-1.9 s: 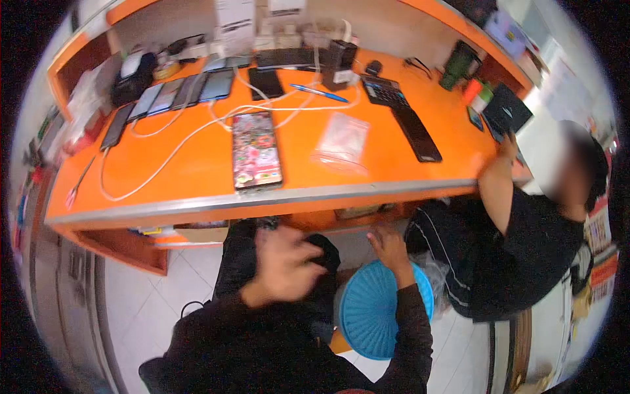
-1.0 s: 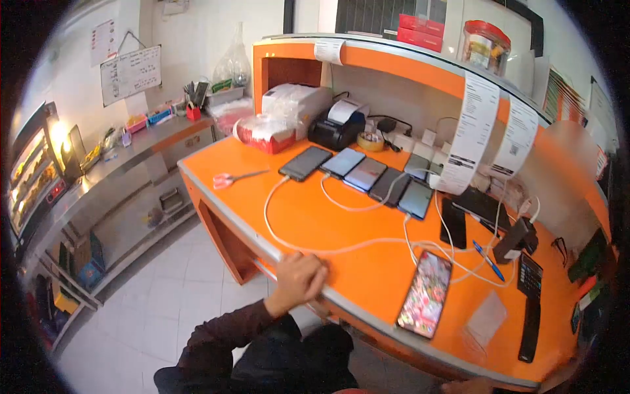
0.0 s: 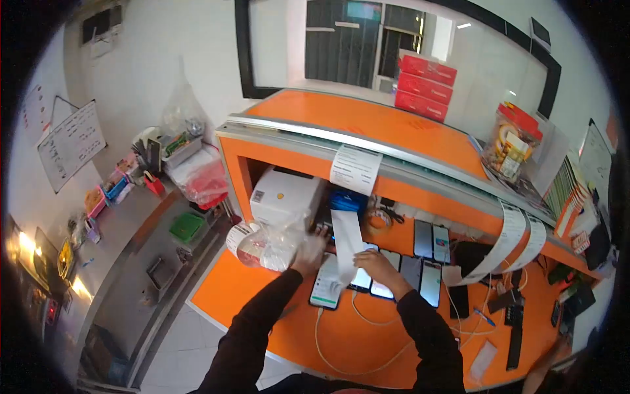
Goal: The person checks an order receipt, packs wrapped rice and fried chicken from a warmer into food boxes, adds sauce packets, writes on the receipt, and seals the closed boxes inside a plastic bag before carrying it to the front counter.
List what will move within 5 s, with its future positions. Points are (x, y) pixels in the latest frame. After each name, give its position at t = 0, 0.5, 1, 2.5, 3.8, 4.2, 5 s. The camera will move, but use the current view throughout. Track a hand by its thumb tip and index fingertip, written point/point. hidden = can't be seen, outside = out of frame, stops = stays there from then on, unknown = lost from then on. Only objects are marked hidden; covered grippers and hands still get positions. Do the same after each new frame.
long receipt with QR code: (346, 241) (364, 312) (418, 170) (438, 194) hidden hidden hidden
short order receipt: hidden hidden (391, 251) (374, 315) (99, 382) (73, 366) hidden
left hand: (327, 256)/(328, 235) (325, 294)/(346, 300) (422, 148)/(414, 105) (438, 222)/(437, 179) outside/(90, 384) unknown
right hand: (363, 265)/(357, 265) (356, 341)/(355, 327) (396, 265)/(398, 258) (388, 320)/(374, 309) outside/(95, 374) (90, 379)/(68, 357) unknown

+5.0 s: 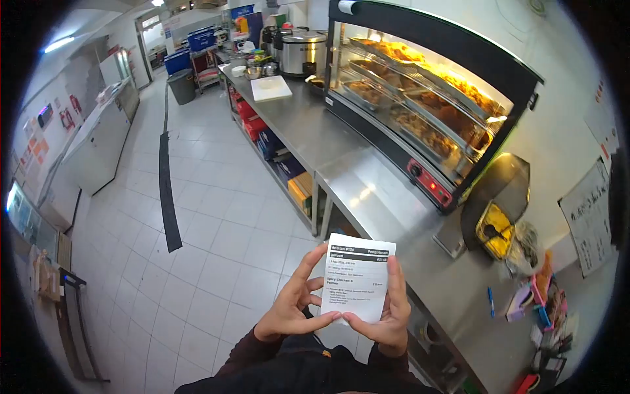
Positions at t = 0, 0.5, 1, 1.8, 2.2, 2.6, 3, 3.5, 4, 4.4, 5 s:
short order receipt: (357, 279) (317, 141) (319, 92) (329, 61) (331, 57) (364, 89) (423, 156) (427, 158) (412, 127) (387, 101) (385, 98)
left hand: (337, 314)/(323, 246) (302, 163)/(296, 121) (306, 102)/(308, 85) (318, 71)/(323, 57) (320, 68)/(328, 55) (360, 96)/(375, 89) (419, 151)/(434, 133) (433, 134)/(452, 143) (409, 97)/(430, 107) (381, 73)/(401, 78) (384, 79)/(398, 84)
right hand: (346, 313)/(389, 256) (310, 169)/(341, 126) (312, 108)/(336, 83) (326, 65)/(338, 52) (326, 61)/(340, 46) (355, 93)/(377, 79) (408, 172)/(422, 165) (414, 183)/(426, 175) (399, 154)/(427, 149) (380, 127)/(404, 120) (375, 119)/(395, 111)

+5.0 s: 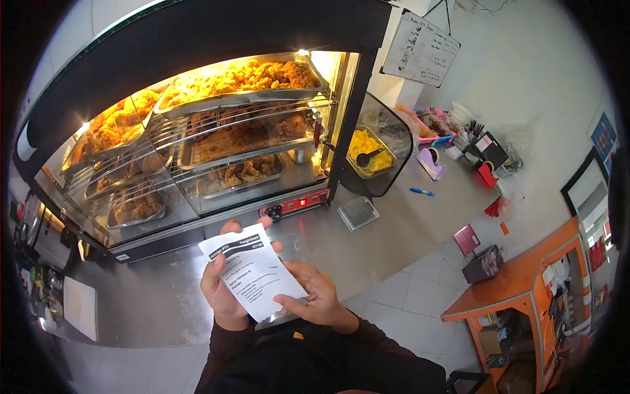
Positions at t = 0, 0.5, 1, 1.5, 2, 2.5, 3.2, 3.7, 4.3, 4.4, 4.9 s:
short order receipt: (253, 272) (251, 269) (237, 270) (183, 273) (89, 146) (123, 52) (121, 47) (111, 51) hidden hidden hidden
left hand: (217, 257)/(233, 227) (219, 254)/(240, 228) (202, 250)/(230, 229) (148, 241)/(185, 224) (97, 111)/(107, 85) (114, 47)/(115, 28) (132, 78)/(115, 27) (114, 136)/(78, 86) unknown
right hand: (278, 300)/(280, 261) (275, 297)/(281, 263) (265, 297)/(269, 267) (228, 297)/(237, 259) (121, 135)/(136, 75) (148, 26)/(143, 12) (149, 49)/(142, 12) (133, 54)/(135, 15) unknown

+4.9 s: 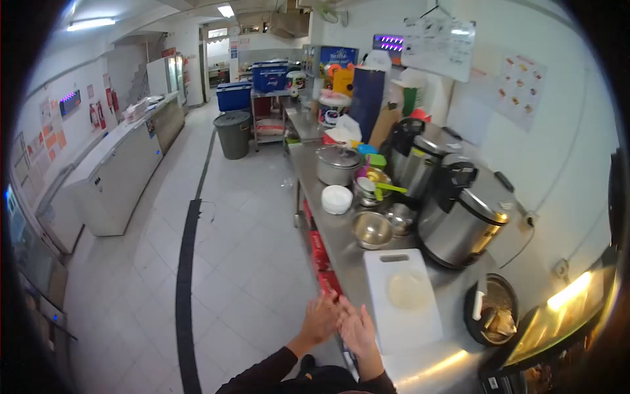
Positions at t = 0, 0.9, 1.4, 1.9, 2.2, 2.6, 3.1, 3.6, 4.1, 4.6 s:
red and white food box: hidden hidden hidden hidden hidden (347, 144) (308, 160) (284, 195) (335, 249) (397, 317)
red and white food box: hidden hidden hidden hidden hidden (344, 135) (307, 153) (281, 193) (313, 289) (406, 360)
left hand: (342, 323)/(340, 301) (210, 89)/(212, 82) (251, 92)/(247, 89) (317, 119)/(321, 118) (325, 128)/(329, 126) (326, 129)/(330, 126) (302, 112)/(316, 107) (272, 147)/(280, 140) (326, 186)/(346, 179) (394, 260)/(421, 249)
right hand: (365, 303)/(338, 298) (287, 143)/(285, 144) (312, 116)/(313, 116) (330, 132)/(331, 134) (331, 134)/(333, 135) (330, 106)/(333, 106) (296, 113)/(301, 112) (277, 147)/(282, 149) (309, 217)/(316, 230) (437, 316)/(448, 322)

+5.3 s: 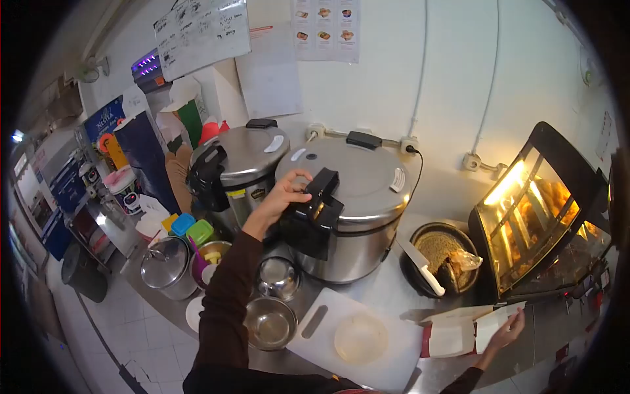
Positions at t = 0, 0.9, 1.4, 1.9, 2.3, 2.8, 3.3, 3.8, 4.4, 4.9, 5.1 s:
red and white food box: (449, 336) (449, 336) (449, 336) (449, 336) (449, 336) (449, 336) (449, 336) (456, 339) (462, 336) stops
large steel rice cooker lid: (345, 177) hidden hidden (367, 111) (359, 115) (360, 168) (367, 185) stops
paper-wrapped rice portion: hidden hidden hidden (356, 195) (356, 183) (462, 283) (442, 336) (457, 340) stops
paper-wrapped rice portion: hidden hidden hidden (366, 183) (369, 161) (488, 253) (457, 334) (508, 333) (515, 326) stops
clear plastic glove: (466, 261) (466, 261) (466, 261) (466, 261) (466, 261) (466, 261) (466, 261) (466, 261) (466, 261) (480, 267) (470, 262)

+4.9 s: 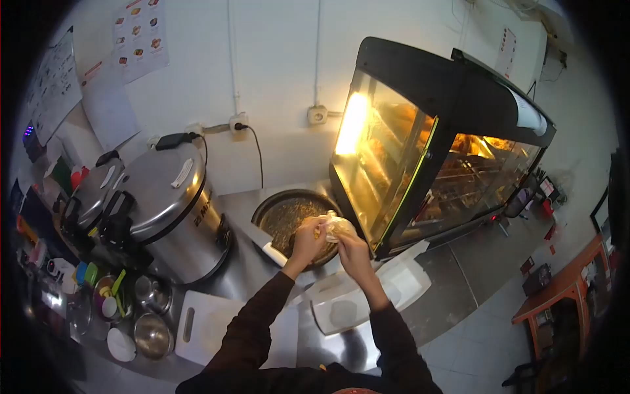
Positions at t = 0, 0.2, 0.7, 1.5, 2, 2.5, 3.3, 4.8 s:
red and white food box: (340, 307) (340, 307) (340, 307) (340, 307) (340, 307) (340, 307) (340, 307) (360, 301)
clear plastic glove: (337, 228) (320, 225) (338, 232) (326, 221) (328, 219) (330, 219) (323, 220) (420, 288)
left hand: (324, 228)/(324, 222) (321, 255)/(323, 249) (337, 266)/(339, 263) (265, 296)/(263, 295) (256, 299)/(253, 298) (257, 296)/(256, 295) (248, 295)/(247, 294) (332, 320)/(327, 303)
right hand: (340, 242)/(338, 237) (318, 234)/(310, 234) (347, 220)/(328, 213) (314, 231)/(317, 229) (315, 224)/(318, 221) (317, 225)/(318, 223) (300, 219)/(298, 218) (423, 270)/(416, 270)

